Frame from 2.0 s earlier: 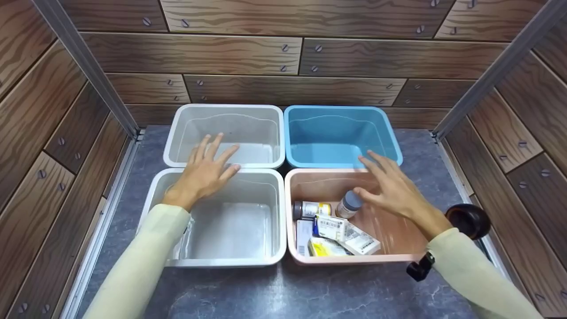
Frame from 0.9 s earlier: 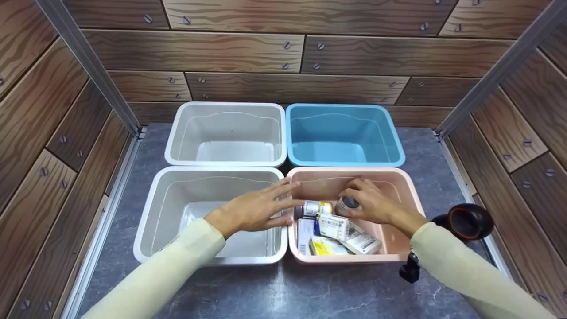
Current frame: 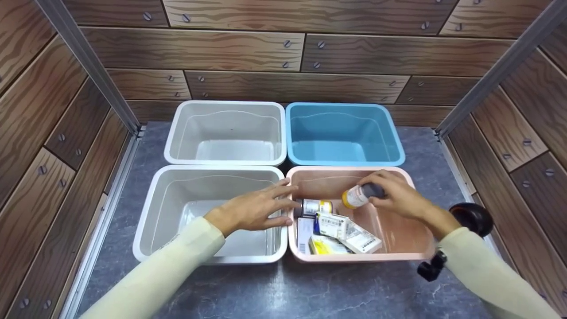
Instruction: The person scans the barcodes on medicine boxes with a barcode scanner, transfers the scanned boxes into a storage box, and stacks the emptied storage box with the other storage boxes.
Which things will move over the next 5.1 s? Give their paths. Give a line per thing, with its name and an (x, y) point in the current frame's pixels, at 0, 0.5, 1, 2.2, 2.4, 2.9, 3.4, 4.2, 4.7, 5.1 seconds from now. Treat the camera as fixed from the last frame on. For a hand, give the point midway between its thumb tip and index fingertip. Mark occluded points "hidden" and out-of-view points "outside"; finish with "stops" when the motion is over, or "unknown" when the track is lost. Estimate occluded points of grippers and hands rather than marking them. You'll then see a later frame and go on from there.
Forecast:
white and yellow medicine bottle with gray cap: (361, 194) (384, 190) (403, 188) (455, 226) (454, 233) (453, 234) (455, 220) (400, 150) (365, 138) (348, 137)
right hand: (369, 196) (392, 189) (415, 190) (469, 227) (466, 234) (470, 237) (472, 224) (414, 150) (378, 139) (361, 137)

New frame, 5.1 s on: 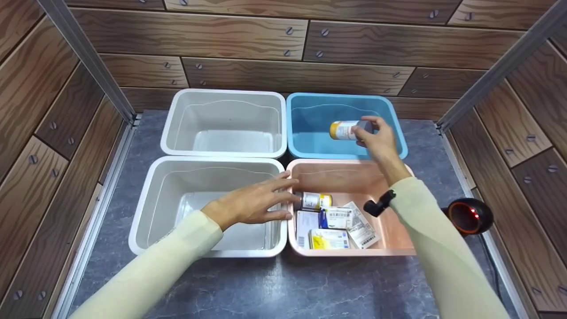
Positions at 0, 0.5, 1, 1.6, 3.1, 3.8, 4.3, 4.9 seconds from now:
white and yellow medicine bottle with gray cap: (351, 130) (340, 135) (306, 143) stops
white and blue medicine box: (336, 218) (336, 218) (336, 218) (336, 218) (404, 179) (444, 199) (437, 213) (441, 214)
right hand: (363, 130) (355, 130) (349, 154) (349, 209) (416, 179) (456, 206) (446, 220) (450, 220)

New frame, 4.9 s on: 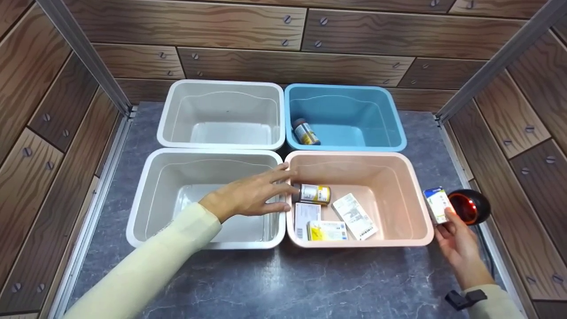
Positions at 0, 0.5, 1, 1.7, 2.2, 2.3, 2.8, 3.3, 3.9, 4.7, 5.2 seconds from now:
white and blue medicine box: (439, 205) (445, 179) (401, 141) (318, 115) (282, 114) (276, 113) (257, 119) hidden hidden hidden hidden
right hand: (448, 211) (456, 187) (414, 145) (333, 118) (298, 115) (292, 115) (273, 122) (270, 132) (312, 177) (317, 198) (319, 196)

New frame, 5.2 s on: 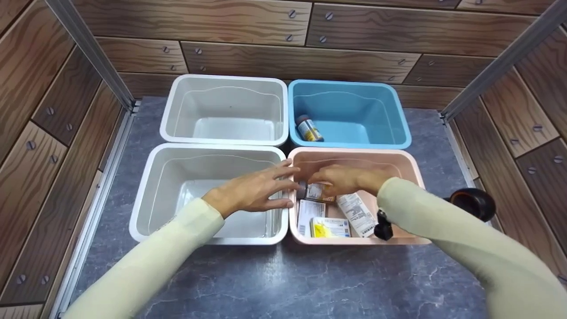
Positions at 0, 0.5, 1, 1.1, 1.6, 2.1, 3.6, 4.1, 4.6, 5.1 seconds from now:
white and yellow medicine bottle with gray cap: (315, 191) (311, 194) (311, 193) (311, 193) (340, 180) (390, 173) (465, 225) (467, 201) (435, 148) (385, 122)
right hand: (321, 194) (311, 197) (316, 196) (318, 195) (352, 182) (404, 179) (484, 234) (481, 206) (448, 153) (396, 125)

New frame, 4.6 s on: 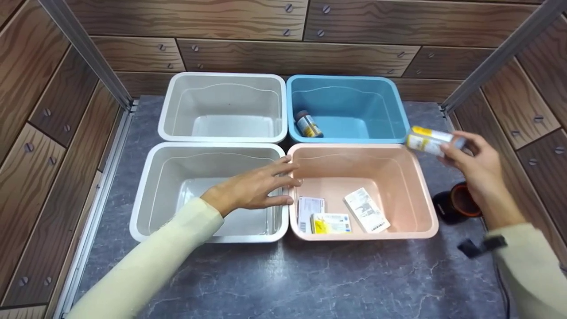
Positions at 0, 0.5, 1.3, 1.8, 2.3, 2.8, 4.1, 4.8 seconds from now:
white and yellow medicine bottle with gray cap: (435, 143) (384, 117) (328, 124) stops
white and yellow medicine box: (330, 223) (330, 223) (330, 223) (330, 223) (330, 223) (330, 223) (354, 187) (444, 185)
right hand: (449, 146) (396, 119) (362, 112) (328, 131) (327, 197) (332, 220) (358, 190) (450, 182)

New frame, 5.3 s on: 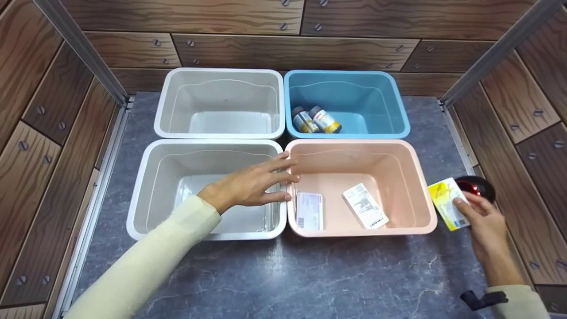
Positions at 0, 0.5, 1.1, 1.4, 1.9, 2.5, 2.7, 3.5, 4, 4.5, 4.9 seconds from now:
white and yellow medicine box: (449, 204) (449, 211) (459, 179) (442, 156) (367, 114) (288, 100) (271, 105) (240, 126) stops
right hand: (459, 198) (457, 208) (467, 179) (453, 157) (379, 117) (303, 101) (287, 105) (272, 113) (299, 154) (312, 191) (312, 201)

